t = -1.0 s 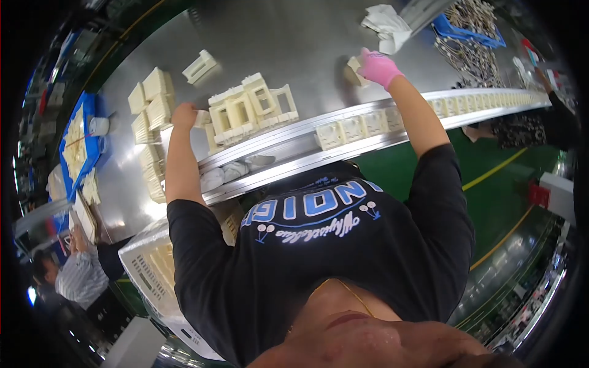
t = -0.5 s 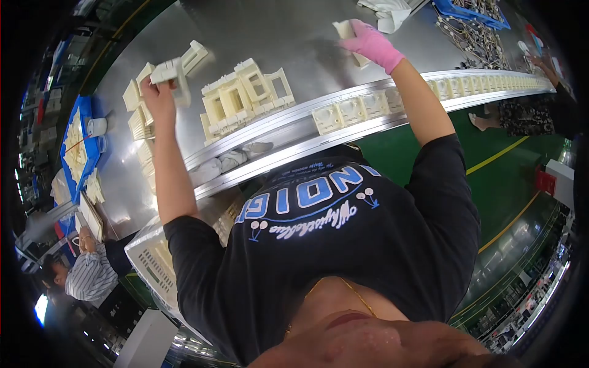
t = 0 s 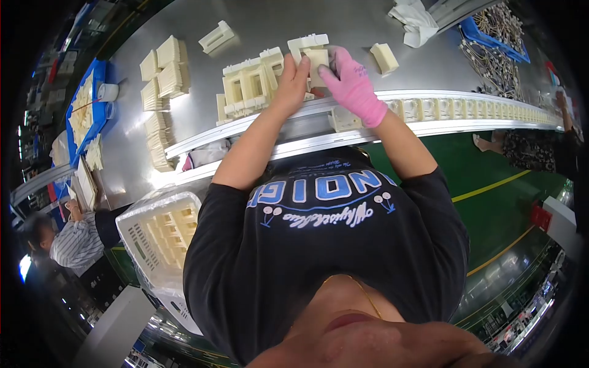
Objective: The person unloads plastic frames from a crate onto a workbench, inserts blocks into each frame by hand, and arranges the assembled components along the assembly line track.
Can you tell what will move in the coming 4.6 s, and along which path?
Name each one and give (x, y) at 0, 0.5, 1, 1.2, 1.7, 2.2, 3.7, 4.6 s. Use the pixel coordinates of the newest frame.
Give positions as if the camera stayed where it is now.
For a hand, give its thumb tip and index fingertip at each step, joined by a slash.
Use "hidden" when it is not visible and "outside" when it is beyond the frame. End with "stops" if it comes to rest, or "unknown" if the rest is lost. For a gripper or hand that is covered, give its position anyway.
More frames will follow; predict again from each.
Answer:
cream plastic frame: (308, 53) (309, 53) (305, 122) (311, 122) (322, 122) stops
cream plastic frame: (217, 37) (217, 37) (217, 37) (217, 37) (224, 34) (223, 44) (307, 43) (304, 61)
cream plastic insert block: (384, 58) (384, 58) (384, 58) (384, 58) (378, 56) (383, 49) (311, 61) (305, 76)
left hand: (306, 57)/(309, 56) (308, 57)/(313, 53) (309, 101)/(315, 93) (288, 108)/(291, 99) (223, 33)/(223, 22) (213, 43)/(211, 37) (299, 54)/(304, 47) (310, 70)/(317, 67)
right hand: (321, 64)/(327, 51) (316, 77)/(315, 52) (319, 115)/(306, 98) (302, 123)/(308, 107) (371, 51)/(382, 44) (381, 61)/(386, 47) (317, 68)/(322, 44) (326, 72)/(321, 37)

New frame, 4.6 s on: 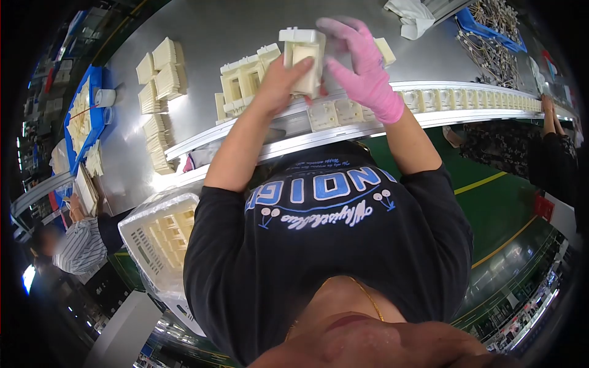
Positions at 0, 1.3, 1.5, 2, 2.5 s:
cream plastic frame: (303, 55) (409, 140) hidden hidden hidden
left hand: (309, 63)/(316, 60) (418, 129)/(423, 102) (549, 241)/(544, 211) (555, 237)/(573, 205) (470, 88)/(467, 67)
right hand: (326, 65)/(320, 29) (417, 121)/(420, 107) (458, 139)/(460, 127) (478, 127)/(481, 117) (499, 54)/(497, 49)

